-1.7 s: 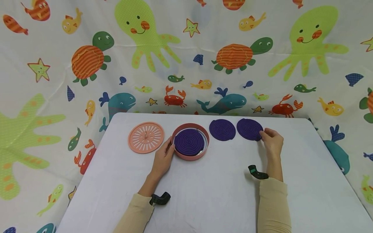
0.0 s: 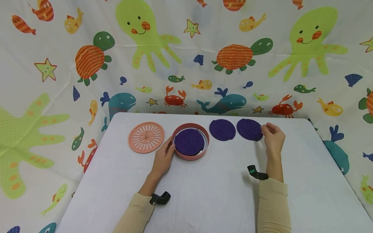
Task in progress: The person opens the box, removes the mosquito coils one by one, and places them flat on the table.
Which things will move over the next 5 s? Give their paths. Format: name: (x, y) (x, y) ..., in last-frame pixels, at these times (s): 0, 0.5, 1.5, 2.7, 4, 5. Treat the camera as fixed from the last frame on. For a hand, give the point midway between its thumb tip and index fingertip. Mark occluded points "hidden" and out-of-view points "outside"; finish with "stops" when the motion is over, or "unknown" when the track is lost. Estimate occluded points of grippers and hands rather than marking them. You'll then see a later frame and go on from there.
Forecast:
right hand: (264, 124) (262, 123) (259, 120) (251, 118) (246, 118) (236, 119)

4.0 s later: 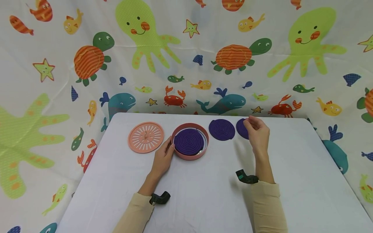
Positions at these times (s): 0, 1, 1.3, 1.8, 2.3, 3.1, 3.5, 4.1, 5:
right hand: (245, 118) (236, 119) (233, 119) (228, 120) (223, 121) (214, 125) (209, 127) (202, 130) (197, 132)

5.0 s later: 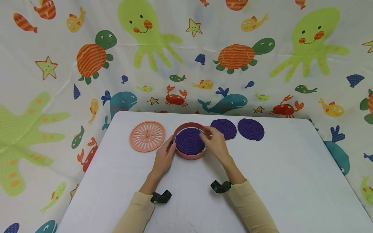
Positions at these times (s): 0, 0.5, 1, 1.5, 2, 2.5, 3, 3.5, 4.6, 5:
right hand: (199, 131) (196, 133) (194, 134) stops

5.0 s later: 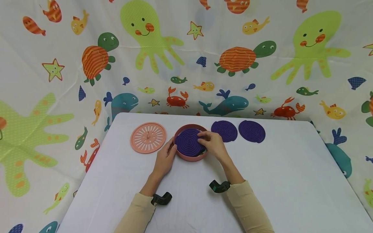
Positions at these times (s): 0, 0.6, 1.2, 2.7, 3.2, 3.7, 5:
purple mosquito coil: (189, 142) (189, 141) (189, 140) (192, 138) (195, 137) (199, 135) (214, 129)
right hand: (195, 138) (195, 139) (195, 138) (198, 136) (201, 135) (206, 133) (221, 128)

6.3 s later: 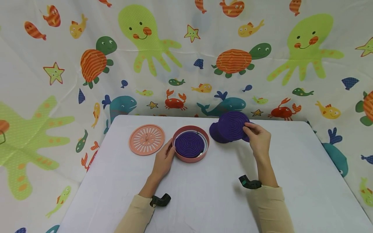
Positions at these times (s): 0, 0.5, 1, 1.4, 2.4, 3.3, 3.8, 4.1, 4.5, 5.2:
purple mosquito coil: (234, 126) (244, 124) (254, 124) (258, 124) (271, 126) (279, 128) (280, 130) (280, 131) stops
right hand: (242, 126) (252, 125) (261, 125) (266, 125) (278, 128) (287, 130) (287, 132) stops

